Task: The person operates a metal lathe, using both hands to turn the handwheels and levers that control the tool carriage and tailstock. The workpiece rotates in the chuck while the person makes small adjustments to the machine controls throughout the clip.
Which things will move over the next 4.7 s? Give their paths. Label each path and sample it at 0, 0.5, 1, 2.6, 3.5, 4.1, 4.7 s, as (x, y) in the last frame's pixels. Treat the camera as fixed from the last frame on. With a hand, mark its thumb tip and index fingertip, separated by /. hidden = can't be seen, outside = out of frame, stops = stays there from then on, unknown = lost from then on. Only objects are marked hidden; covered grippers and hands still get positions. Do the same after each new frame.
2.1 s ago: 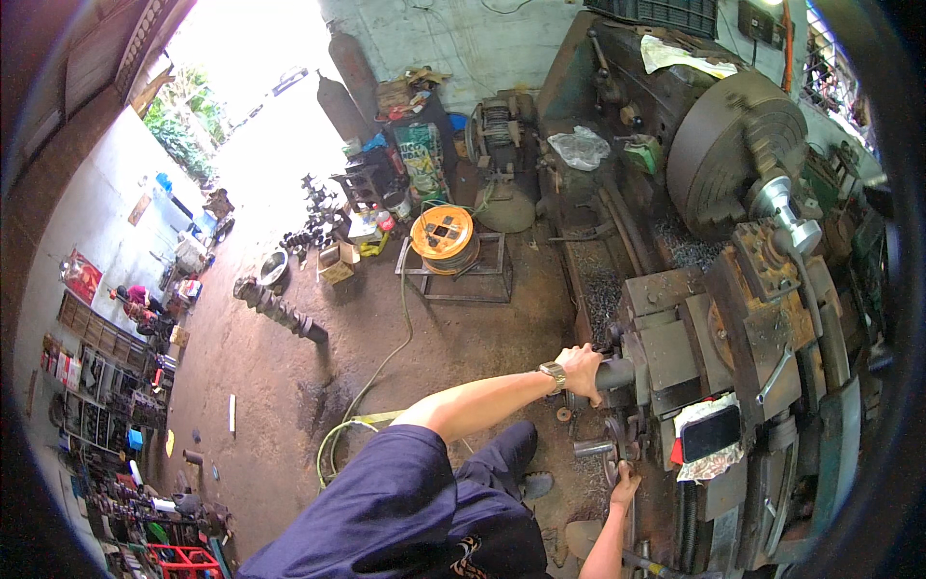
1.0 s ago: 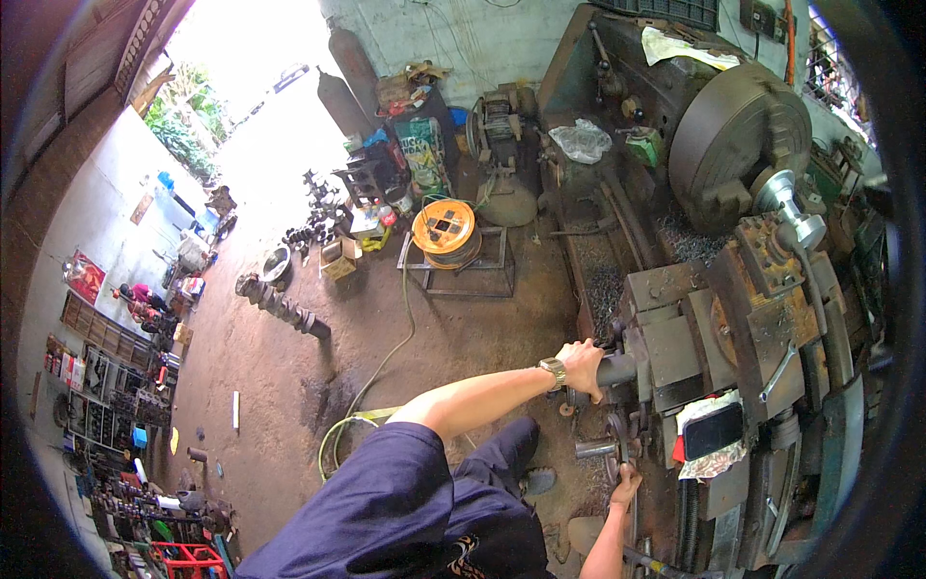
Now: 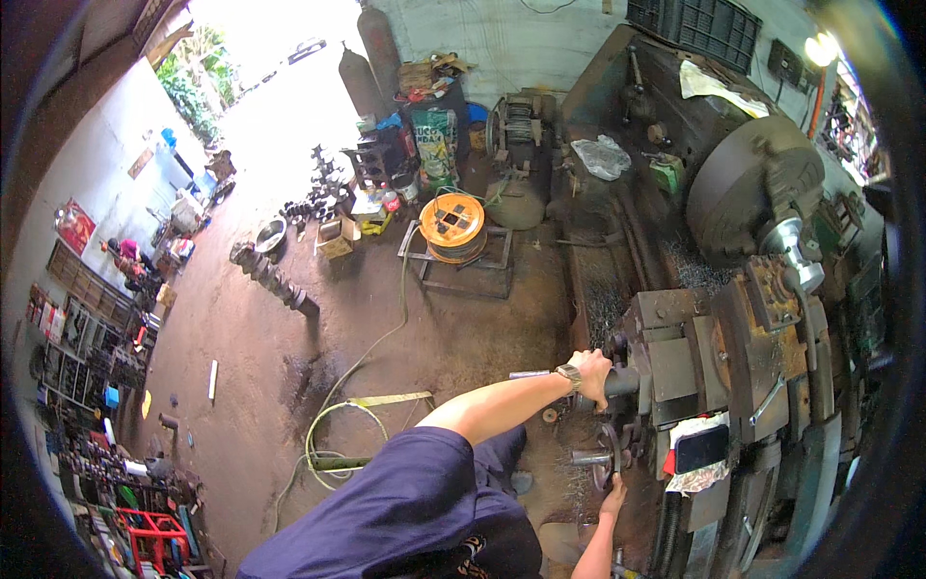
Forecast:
right hand: (616, 473)/(617, 473) (616, 453)/(614, 464) (615, 456)/(607, 474) (611, 466)/(609, 472) (611, 470)/(605, 476) stops

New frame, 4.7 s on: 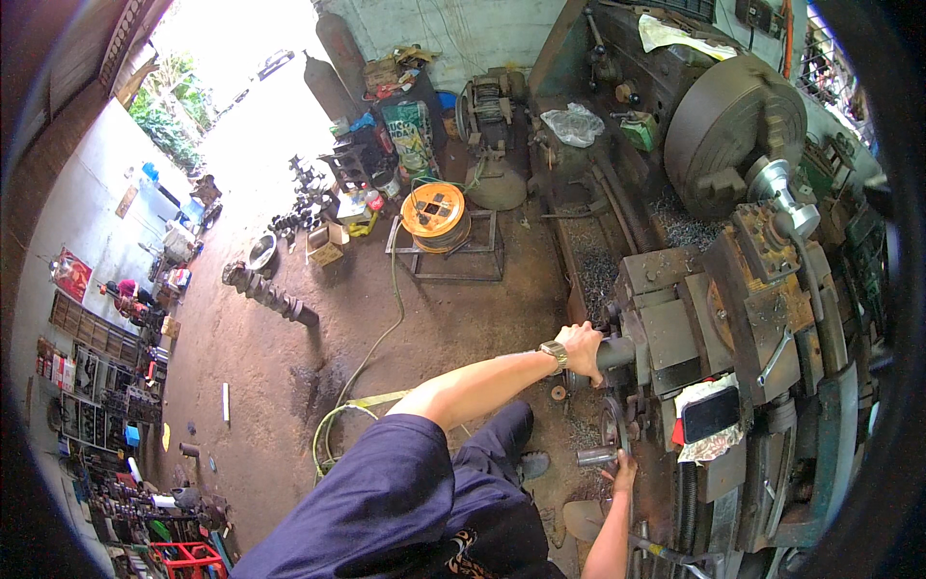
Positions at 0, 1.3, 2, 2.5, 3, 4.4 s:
right hand: (621, 450)/(620, 452) (622, 458)/(627, 453) (628, 434)/(625, 444) (625, 431)/(617, 446) (623, 432)/(615, 449) (626, 439)/(617, 449)

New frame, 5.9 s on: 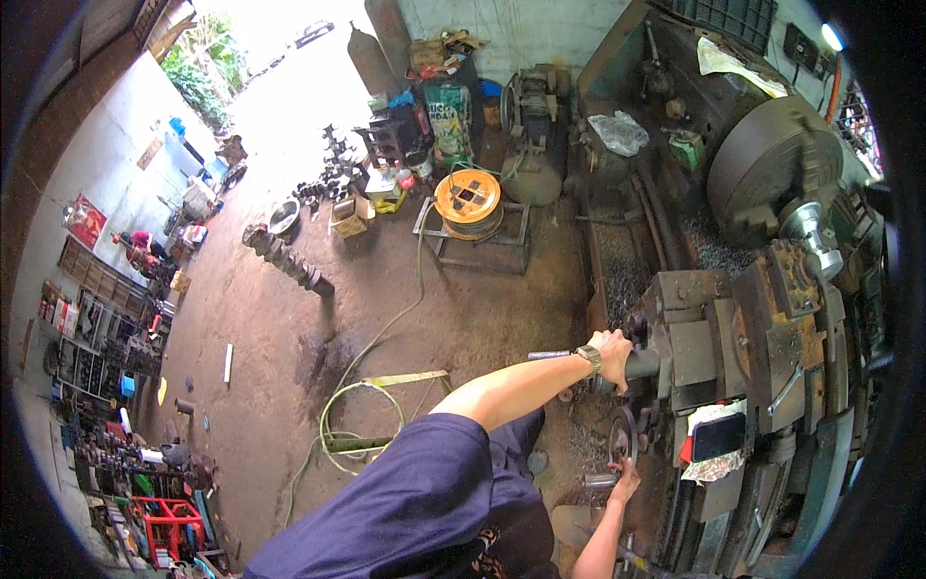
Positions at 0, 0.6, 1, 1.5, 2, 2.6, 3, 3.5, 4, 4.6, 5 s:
cross-slide crank handwheel with dial: (622, 362) (620, 363) (605, 362) (602, 361) (601, 360) (598, 362) (613, 364) (624, 366) (637, 368) (641, 374) (640, 376)
left hand: (619, 394)/(616, 357) (615, 395)/(612, 362) (609, 393)/(613, 346) (607, 393)/(611, 345) (605, 392)/(607, 344) (604, 393)/(606, 346) (611, 398)/(611, 356) (619, 399)/(620, 361) (624, 406)/(632, 366) stops
right hand: (633, 457)/(614, 465) (622, 463)/(611, 468) (617, 455)/(603, 467) (615, 431)/(611, 443) (616, 436)/(607, 463) (615, 440)/(607, 463) (617, 445)/(621, 457) (628, 445)/(628, 453) (631, 409)/(636, 422) (631, 408)/(639, 423) (632, 420)/(639, 435)

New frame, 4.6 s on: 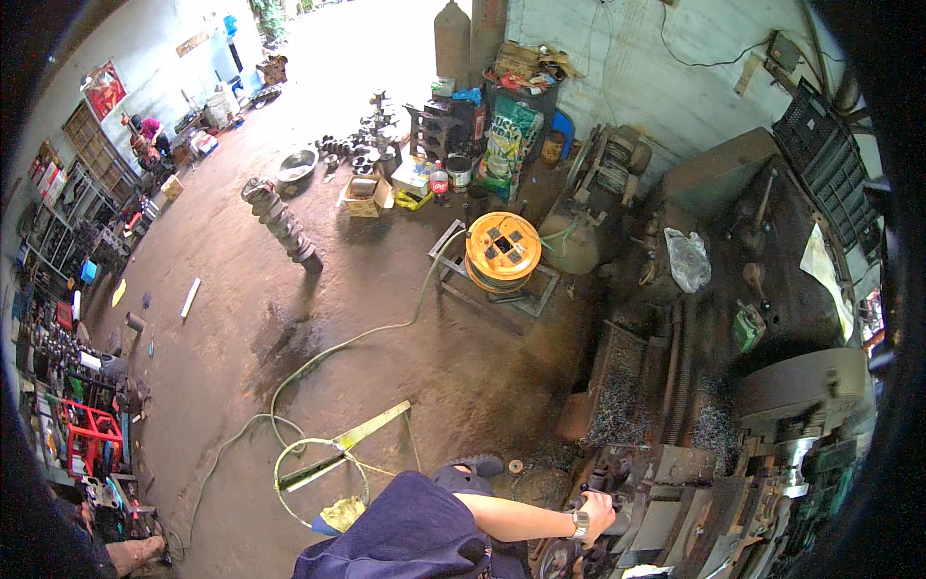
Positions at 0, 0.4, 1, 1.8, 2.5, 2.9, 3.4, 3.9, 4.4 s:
cross-slide crank handwheel with dial: (605, 515) (603, 518) (573, 513) (569, 505) (572, 507) (572, 506) (573, 507) (572, 508) (578, 515)
left hand: (581, 542)/(602, 509) (581, 539)/(599, 508) (564, 539)/(581, 497) (559, 532)/(580, 489) (562, 534)/(581, 492) (564, 534)/(580, 492) (563, 534)/(580, 493) (563, 536)/(581, 495) (568, 543)/(584, 504)
right hand: (581, 532)/(579, 540) (577, 541)/(575, 548) (557, 551)/(548, 559) (555, 550)/(552, 556) (555, 551)/(555, 552) (552, 552)/(548, 555) (555, 556)/(557, 555) (548, 556)/(550, 554) (556, 567)/(550, 569)

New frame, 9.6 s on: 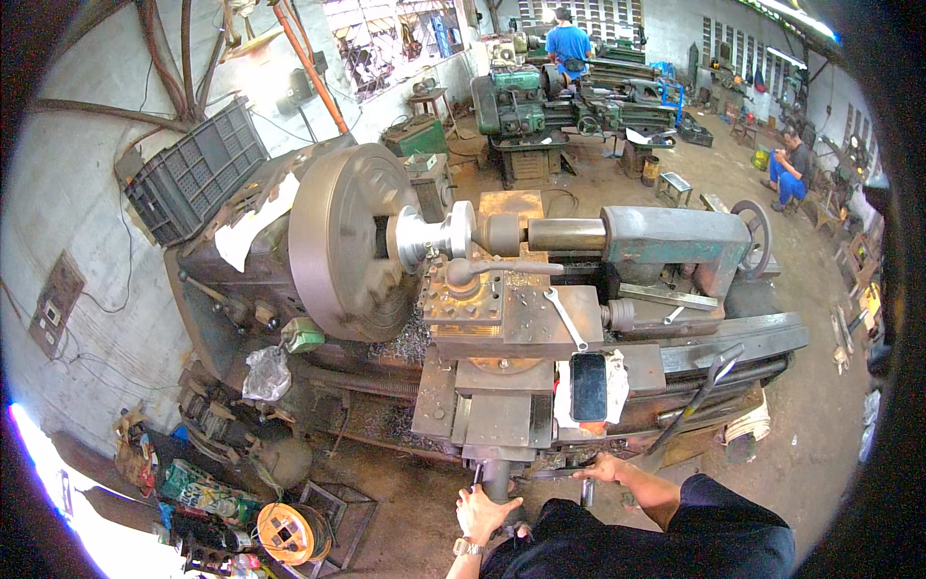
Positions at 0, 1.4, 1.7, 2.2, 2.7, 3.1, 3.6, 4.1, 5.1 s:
large carriage handwheel with steel handle: (564, 472) (557, 476) (562, 475) (557, 474) (557, 459) (579, 459) (571, 470) (558, 471) (561, 477)
cross-slide crank handwheel with dial: (491, 499) (477, 501) (474, 499) (473, 498) (492, 482) (497, 479) (494, 490) (490, 497) (486, 501)
left hand: (521, 501)/(478, 491) (511, 500)/(463, 487) (509, 499)/(459, 487) (508, 499)/(459, 487) (525, 487)/(487, 479) (532, 487)/(493, 479) (526, 494)/(481, 482) (524, 497)/(475, 487) (518, 500)/(472, 488)
right hand: (575, 478)/(583, 472) (566, 478)/(568, 469) (559, 476)/(566, 470) (540, 478)/(558, 473) (554, 457)/(563, 460) (567, 460)/(568, 455) (555, 470)/(572, 469) (556, 475)/(578, 462) (558, 477)/(586, 467)

